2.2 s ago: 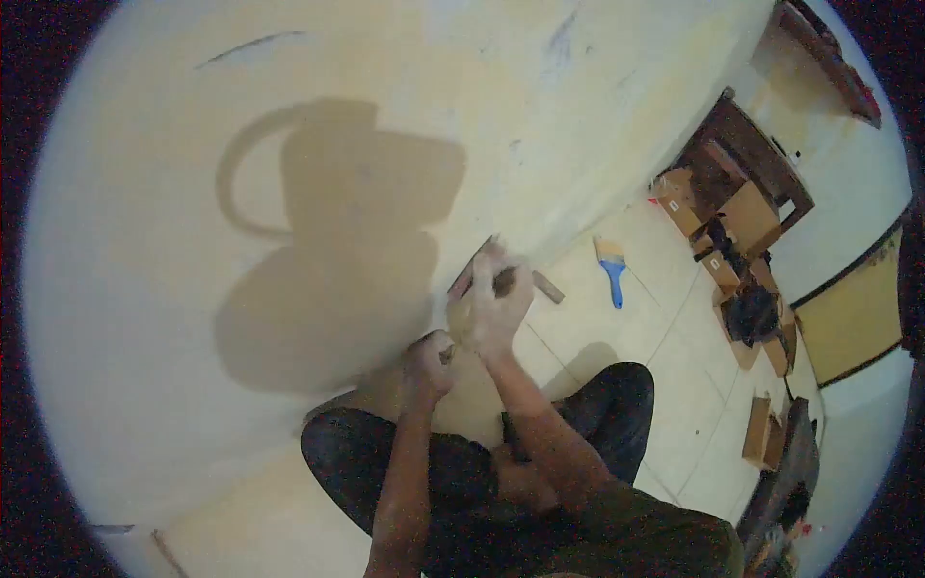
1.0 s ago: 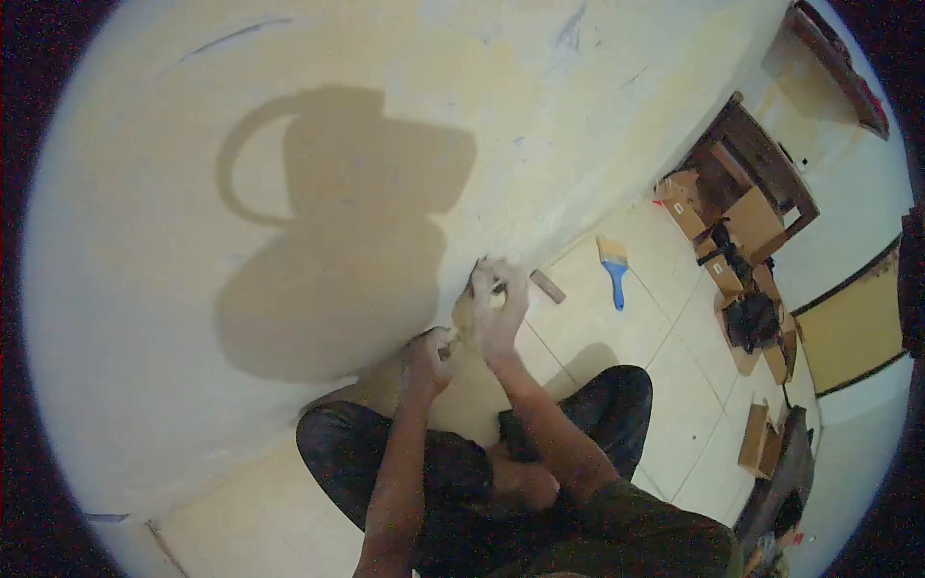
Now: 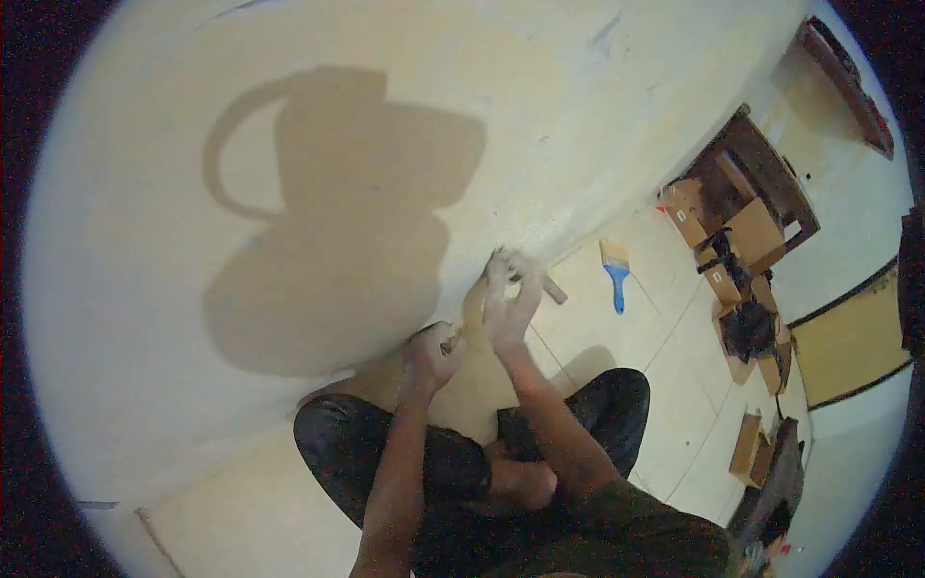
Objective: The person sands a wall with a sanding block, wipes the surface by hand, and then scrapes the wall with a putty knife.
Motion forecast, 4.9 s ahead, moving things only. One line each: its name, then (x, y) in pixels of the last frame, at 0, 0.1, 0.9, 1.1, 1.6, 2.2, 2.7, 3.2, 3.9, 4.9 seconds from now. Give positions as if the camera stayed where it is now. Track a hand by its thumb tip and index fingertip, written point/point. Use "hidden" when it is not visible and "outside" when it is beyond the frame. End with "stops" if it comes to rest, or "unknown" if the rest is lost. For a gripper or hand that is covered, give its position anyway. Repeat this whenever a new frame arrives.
folded brown sandpaper (sanding block): (497, 264) (486, 282) (500, 258) (497, 259) (508, 241) (512, 232) (482, 253) (452, 281) (428, 269) (455, 282)
right hand: (495, 262)/(499, 260) (487, 275)/(490, 273) (500, 255)/(505, 251) (496, 262)/(500, 259) (503, 243)/(511, 239) (508, 230)/(514, 230) (479, 258)/(487, 255) (453, 283)/(461, 277) (433, 272)/(439, 262) (458, 283)/(460, 278)

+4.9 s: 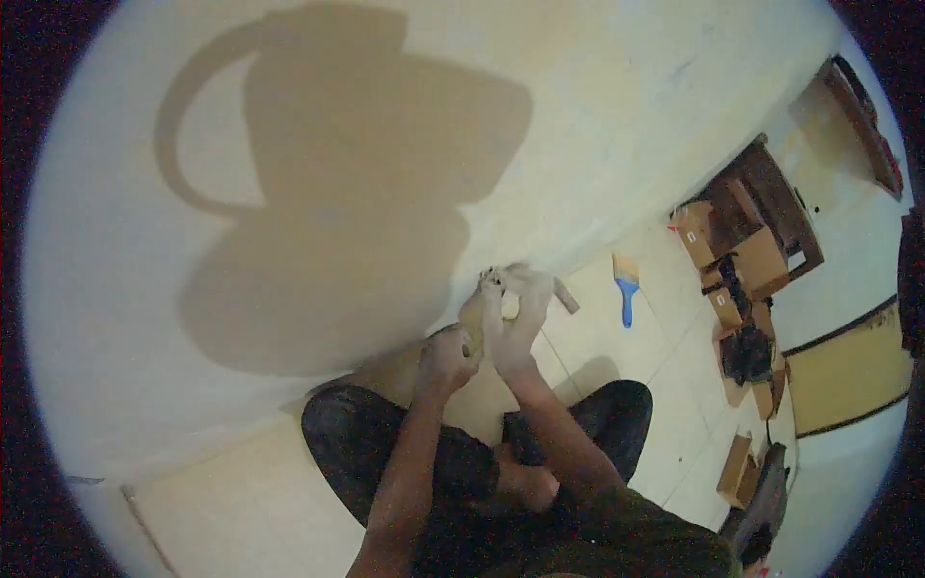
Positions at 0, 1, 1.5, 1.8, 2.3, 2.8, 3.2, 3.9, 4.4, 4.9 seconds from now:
folded brown sandpaper (sanding block): (490, 280) (559, 256) (508, 283) (514, 281) (508, 280) (523, 273) (487, 293) (512, 279) (490, 292) (481, 302)
right hand: (492, 282)/(496, 277) (560, 248)/(558, 258) (530, 265)/(522, 276) (543, 257)/(529, 274) (536, 266)/(524, 280) (542, 256)/(531, 272) (507, 277)/(508, 288) (523, 265)/(520, 277) (497, 284)/(500, 293) (485, 292)/(493, 292)

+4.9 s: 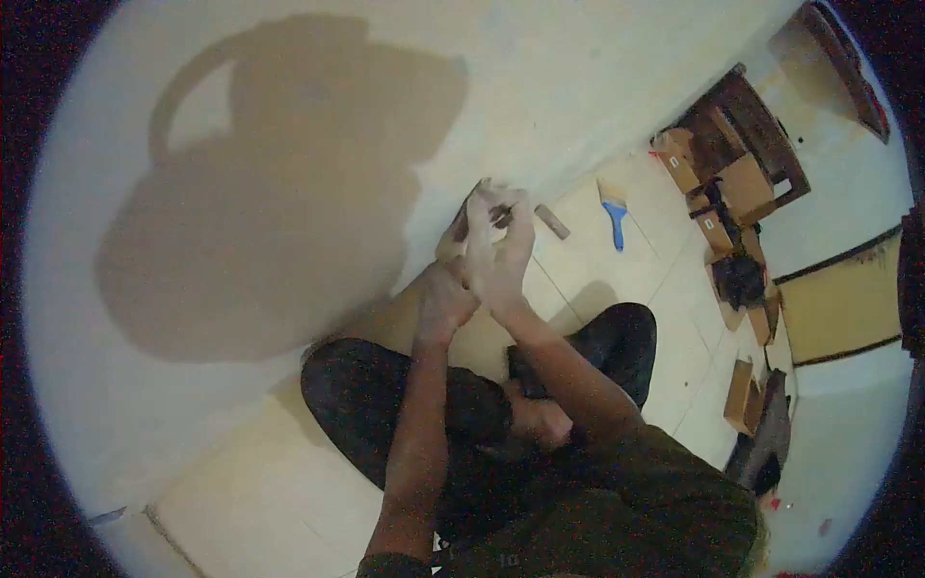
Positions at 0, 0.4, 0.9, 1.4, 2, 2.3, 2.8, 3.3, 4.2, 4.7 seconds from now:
folded brown sandpaper (sanding block): (471, 211) (501, 186) (509, 179) (477, 207) (469, 218) (496, 202) (505, 200) (522, 189) (550, 185) (553, 182)
right hand: (475, 199)/(483, 199) (507, 168)/(504, 188) (516, 168)/(518, 178) (475, 201)/(476, 202) (479, 206)/(479, 211) (511, 181)/(503, 193) (528, 182)/(504, 207) (556, 166)/(531, 184) (561, 177)/(543, 190) (566, 172)/(548, 182)

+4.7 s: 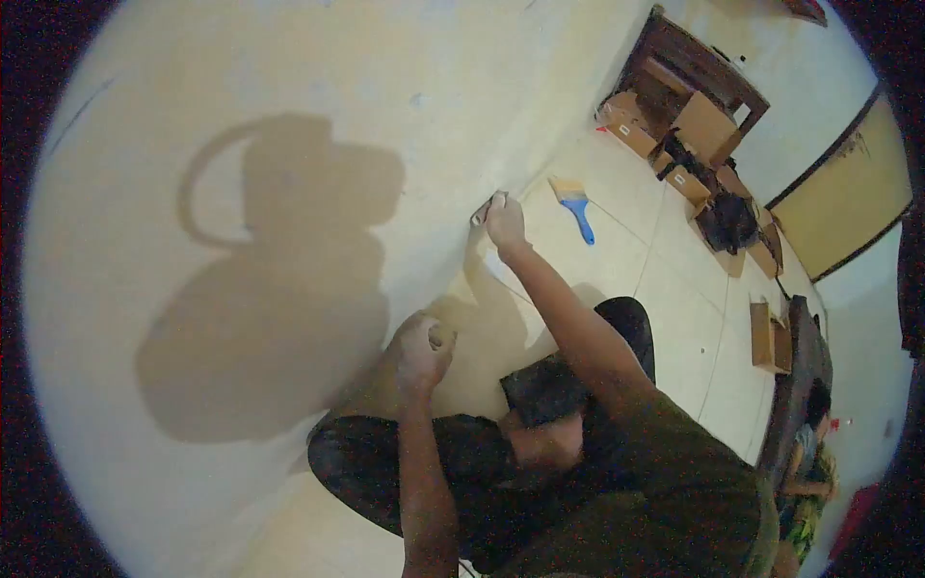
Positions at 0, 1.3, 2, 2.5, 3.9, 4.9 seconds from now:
folded brown sandpaper (sanding block): (486, 210) (487, 201) (480, 210) (480, 215) (470, 220) (481, 199)

